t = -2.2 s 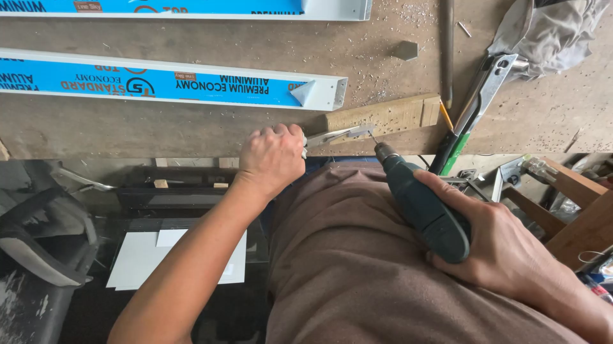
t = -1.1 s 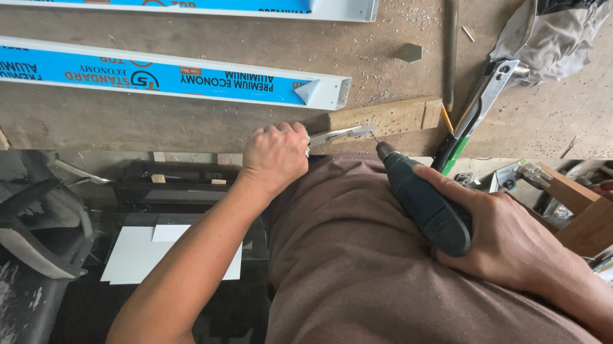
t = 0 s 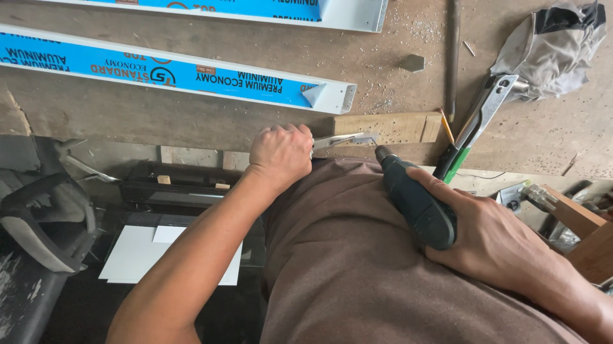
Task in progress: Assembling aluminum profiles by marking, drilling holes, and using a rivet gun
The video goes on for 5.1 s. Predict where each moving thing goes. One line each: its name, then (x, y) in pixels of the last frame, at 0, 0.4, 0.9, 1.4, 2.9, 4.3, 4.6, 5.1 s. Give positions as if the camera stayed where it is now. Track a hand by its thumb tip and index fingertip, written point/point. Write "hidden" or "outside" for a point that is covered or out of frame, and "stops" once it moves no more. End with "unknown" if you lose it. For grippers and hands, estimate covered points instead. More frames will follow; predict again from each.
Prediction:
dark teal electric drill: (416, 199) (438, 214) (442, 222) (435, 216) (415, 206) (411, 206) (404, 207) (399, 207)
right hand: (429, 249)/(406, 167) (457, 270)/(428, 176) (458, 275)/(435, 182) (448, 275)/(429, 180) (429, 261)/(411, 173) (426, 261)/(404, 171) (415, 259)/(396, 171) (411, 257)/(390, 173)

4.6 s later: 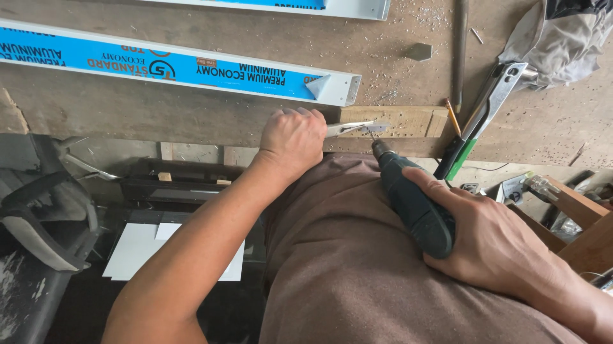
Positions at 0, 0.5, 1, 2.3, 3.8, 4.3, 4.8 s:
dark teal electric drill: (414, 201) (409, 201) (408, 200) (411, 191) (603, 129) stops
teal-handled long-nose pliers: (335, 130) (337, 130) (337, 129) (334, 128) (483, 66) (495, 35) (461, 34)
rivet gun with green and black handles: (483, 115) (483, 115) (483, 115) (483, 115) (510, 108) (542, 127) (491, 84)
small aluminum angle bracket: (376, 128) (377, 128) (378, 127) (376, 128) (524, 57) (521, 47) (516, 49)
left hand: (307, 130)/(308, 132) (306, 131)/(310, 133) (307, 131)/(311, 133) (305, 131)/(307, 131) (467, 89)/(452, 82) (481, 50)/(496, 8) (487, 149)/(485, 66)
right hand: (426, 254)/(405, 164) (422, 252)/(400, 166) (419, 248)/(398, 165) (434, 244)/(397, 158) (470, 137)/(515, 101) (501, 138)/(520, 123) (484, 150)/(497, 113)

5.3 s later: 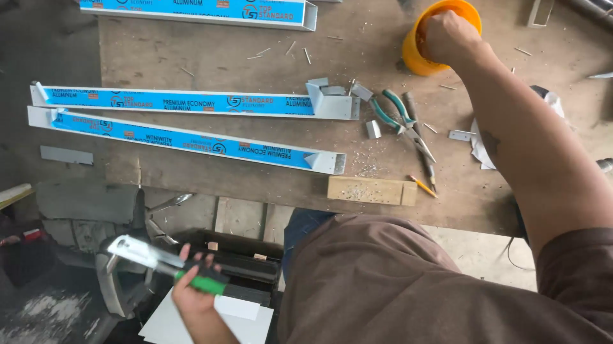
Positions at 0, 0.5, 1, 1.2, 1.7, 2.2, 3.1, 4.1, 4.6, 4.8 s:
rivet gun with green and black handles: (165, 263) (149, 276) (197, 184) (268, 179) (343, 198) (365, 196) (462, 213) (518, 297) (371, 250) (328, 227)
small aluminum angle bracket: (461, 136) (461, 136) (461, 136) (461, 136) (461, 136) (461, 136) (461, 136) (459, 150) (350, 144) (345, 141)
blind rivet: hidden hidden hidden (408, 108) (410, 164) (424, 159) hidden (538, 249) (439, 212) (407, 200)
left hand: (196, 269)/(187, 245) (170, 288)/(174, 267) (190, 235)/(212, 213) (243, 224)/(267, 210) (312, 240)/(328, 227) (335, 246)/(347, 231) (390, 262)/(411, 253) (454, 137)/(454, 143) (344, 139)/(343, 138) (341, 139)/(337, 140)
right hand: (431, 43)/(432, 38) (438, 34)/(437, 36) (468, 36)/(468, 23) (425, 108)/(422, 108) (423, 168)/(413, 165) (435, 168)/(441, 180) (526, 228)/(465, 176) (509, 308)/(495, 276) (360, 274)/(354, 265) (320, 249)/(322, 236)

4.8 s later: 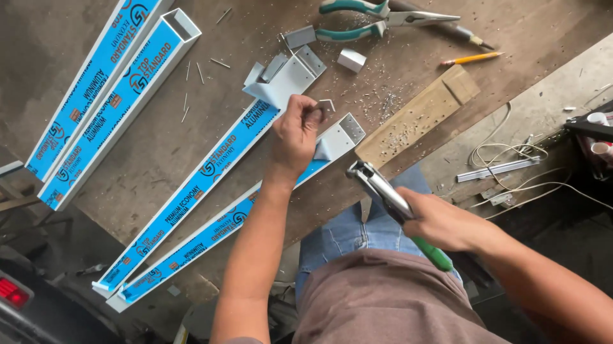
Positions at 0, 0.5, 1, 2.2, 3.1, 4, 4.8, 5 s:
rivet gun with green and black handles: (395, 205) (403, 184) (395, 173) (394, 185) (401, 189) (400, 200) (397, 191) (398, 187)
small aluminum angle bracket: (326, 106) (337, 107) (333, 115) (338, 131) hidden hidden hidden hidden
long aluminum profile with blue film: (228, 224) (228, 224) (228, 224) (197, 230) (193, 234) (193, 232) (199, 235) (200, 235)
blind rivet: (461, 95) (361, 137) (351, 123) (351, 140) (362, 141) (362, 150) hidden hidden
left hand: (320, 109)/(317, 114) (318, 98)/(331, 100) (323, 109)/(335, 111) (331, 129)/(325, 135) (334, 130)/(326, 137) (336, 129)/(333, 139) (339, 129)/(344, 132) (340, 127)/(347, 129)
right hand: (409, 234)/(399, 215) (408, 218)/(403, 202) (392, 206)/(386, 191) (387, 216)/(379, 202) (389, 225)/(387, 205) (394, 233)/(396, 223) (404, 229)/(401, 208) (405, 226)/(406, 209)

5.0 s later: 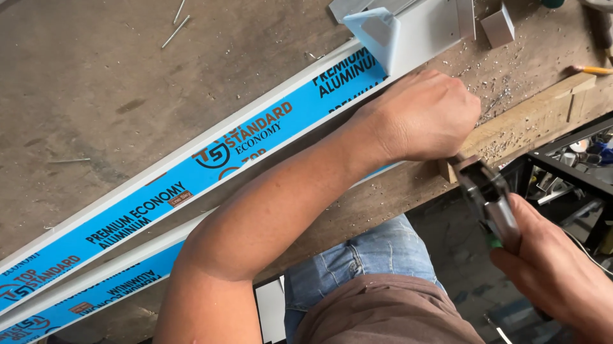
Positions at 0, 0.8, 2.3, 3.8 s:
rivet gun with green and black handles: (492, 208) (497, 209) (482, 208) (476, 194)
long aluminum profile with blue film: (163, 258) (168, 264) (195, 265) (253, 221)
left hand: (449, 121)/(446, 122) (440, 121)/(439, 129) (536, 112)/(438, 144) (556, 123)/(433, 150)
right hand: (501, 259)/(509, 240) (506, 260)/(515, 244) (498, 262)/(456, 214) (460, 213)/(458, 197)

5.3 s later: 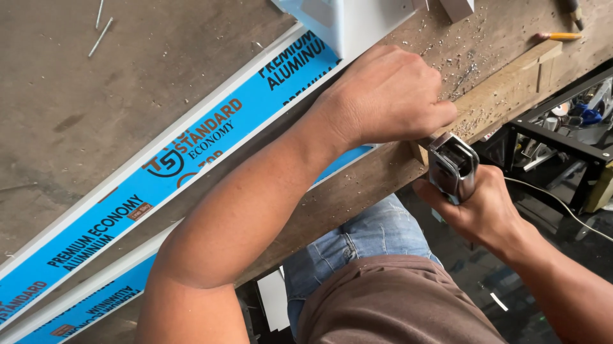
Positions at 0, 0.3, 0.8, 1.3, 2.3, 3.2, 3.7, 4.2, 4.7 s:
rivet gun with green and black handles: (454, 174) (452, 171) (460, 194) (462, 175) (450, 167) (510, 194) (599, 227) (524, 176) (497, 172)
small aluminum angle bracket: hidden hidden hidden hidden hidden hidden hidden (448, 101) (430, 101)
long aluminum profile with blue film: (144, 268) (143, 271) (141, 270) (144, 270) (146, 272) (145, 290) outside (223, 271) (207, 263)
left hand: (450, 107)/(404, 110) (452, 105)/(404, 111) (455, 103)/(406, 106) (453, 106)/(406, 110) (454, 98)/(407, 102) (474, 94)/(393, 111) (534, 118)/(496, 102) (395, 136)/(423, 92) (384, 131)/(404, 86)
right hand: (420, 189)/(456, 202) (421, 181)/(448, 194) (473, 252)/(463, 235) (453, 209)/(477, 210) (420, 185)/(467, 198) (468, 206)/(472, 144) (559, 227)/(548, 254) (501, 165)/(488, 176) (473, 160)/(468, 170)

